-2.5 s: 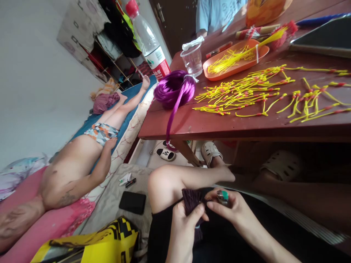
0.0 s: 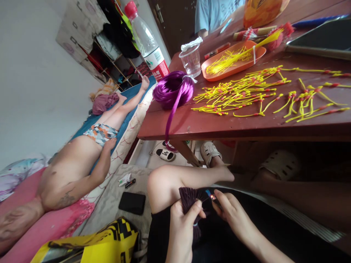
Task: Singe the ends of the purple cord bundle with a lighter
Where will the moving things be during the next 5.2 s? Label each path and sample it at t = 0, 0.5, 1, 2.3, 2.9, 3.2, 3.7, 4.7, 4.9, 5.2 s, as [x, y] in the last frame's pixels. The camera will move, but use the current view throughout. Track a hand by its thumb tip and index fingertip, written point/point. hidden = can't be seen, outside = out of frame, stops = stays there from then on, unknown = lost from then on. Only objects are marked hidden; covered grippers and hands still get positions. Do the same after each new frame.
dark purple cord bundle: [190, 204] [189, 204] [190, 204] [193, 204] [192, 205] [192, 205] [192, 206] [190, 205] [190, 204] [197, 207]
green-topped lighter: [216, 200] [215, 201] [215, 201] [216, 199] [214, 202] [214, 202] [214, 201] [223, 196] [217, 193] [222, 198]
left hand: [200, 200]/[203, 213] [200, 200]/[203, 215] [201, 199]/[202, 213] [204, 204]/[207, 222] [202, 203]/[205, 216] [203, 204]/[207, 213] [202, 203]/[205, 214] [203, 200]/[204, 199] [204, 201]/[206, 208] [212, 203]/[216, 211]
right hand: [213, 189]/[223, 212] [212, 190]/[223, 212] [212, 189]/[223, 212] [213, 187]/[225, 208] [211, 189]/[224, 212] [212, 189]/[224, 212] [212, 190]/[225, 211] [204, 200]/[209, 208] [209, 198]/[208, 198] [202, 203]/[208, 206]

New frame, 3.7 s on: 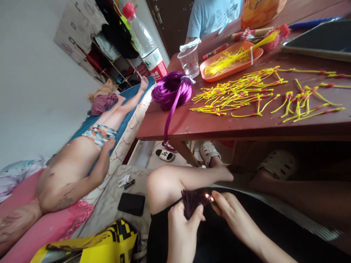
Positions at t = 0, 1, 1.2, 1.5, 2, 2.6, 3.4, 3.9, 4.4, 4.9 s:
dark purple cord bundle: [191, 206] [189, 205] [189, 205] [196, 207] [192, 206] [182, 204] [190, 206] [186, 206] stops
green-topped lighter: [213, 201] [222, 196] [215, 193] [220, 198] [222, 196] [209, 227] [227, 202] [219, 194] [216, 198] [217, 202]
left hand: [201, 203]/[204, 215] [202, 200]/[203, 200] [203, 201]/[205, 209] [211, 203]/[215, 211] [206, 202]/[210, 217] [193, 198]/[195, 212] [203, 201]/[207, 219] [200, 199]/[204, 214] [195, 197]/[202, 212] [198, 198]/[205, 219]
right hand: [211, 190]/[224, 211] [203, 201]/[208, 208] [208, 198]/[207, 199] [201, 203]/[207, 206] [203, 199]/[205, 208] [206, 222]/[193, 218] [204, 202]/[207, 209] [214, 201]/[213, 200] [214, 187]/[212, 205] [212, 190]/[222, 213]

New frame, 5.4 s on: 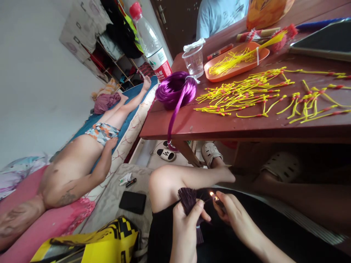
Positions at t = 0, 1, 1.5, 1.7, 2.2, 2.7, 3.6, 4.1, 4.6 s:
dark purple cord bundle: [189, 204] [190, 204] [191, 205] [193, 205] [195, 205] [192, 206] [195, 208] [186, 211] [183, 215]
green-topped lighter: [218, 202] [216, 203] [228, 199] [231, 205] [234, 218] [232, 199] [237, 199] [242, 199] [247, 198]
left hand: [203, 199]/[208, 214] [202, 198]/[208, 219] [206, 200]/[212, 215] [209, 201]/[212, 212] [211, 203]/[213, 209] [207, 201]/[210, 215] [212, 206]/[214, 226] [190, 198]/[194, 203] [187, 200]/[189, 202]
right hand: [216, 190]/[224, 211] [214, 192]/[223, 215] [206, 201]/[204, 201] [208, 203]/[206, 206] [211, 211]/[206, 209] [211, 199]/[209, 194] [213, 200]/[211, 200] unknown

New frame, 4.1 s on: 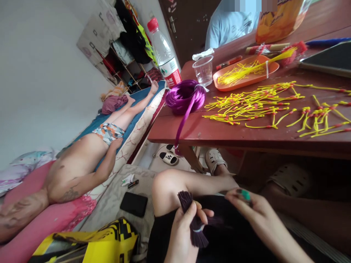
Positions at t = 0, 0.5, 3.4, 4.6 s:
dark purple cord bundle: [191, 216] [187, 220] [208, 212] [204, 212]
green-topped lighter: [249, 208] [254, 208] [243, 210] [243, 214]
left hand: [195, 203]/[199, 208] [191, 205]/[194, 207] [219, 218]/[224, 209] [218, 214]/[219, 219]

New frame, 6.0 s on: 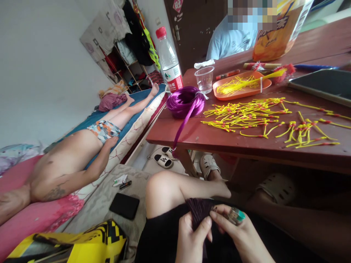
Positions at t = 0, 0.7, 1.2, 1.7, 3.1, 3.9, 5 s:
dark purple cord bundle: [199, 213] [195, 211] [190, 211] [189, 210] [187, 208] [188, 209] [191, 210]
green-topped lighter: [236, 216] [238, 216] [226, 203] [228, 208] [222, 206] [220, 212] [221, 210]
left hand: [212, 214]/[211, 232] [207, 212]/[206, 232] [201, 209]/[200, 229] [200, 210]/[198, 228] [198, 207]/[195, 226] [200, 208]/[196, 227] [204, 211]/[200, 232]
right hand: [210, 212]/[212, 219] [211, 209]/[208, 212] [220, 211]/[216, 209] [209, 210]/[208, 208] [223, 195]/[222, 224] [217, 198]/[227, 223] [217, 200]/[227, 221]

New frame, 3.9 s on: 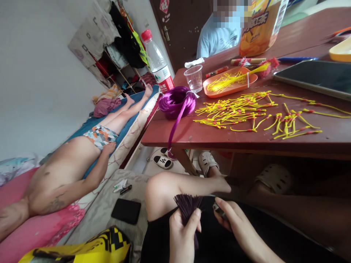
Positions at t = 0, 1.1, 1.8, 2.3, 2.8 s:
dark purple cord bundle: [187, 209] [190, 210] [193, 210] stops
left hand: [198, 207]/[196, 227] [202, 210]/[200, 231] [205, 214]/[202, 234] [204, 212]/[201, 230] [209, 210]/[211, 220]
right hand: [214, 195]/[226, 219] [215, 197]/[226, 217] [215, 196]/[225, 217] [218, 193]/[227, 219] [205, 212]/[203, 210]

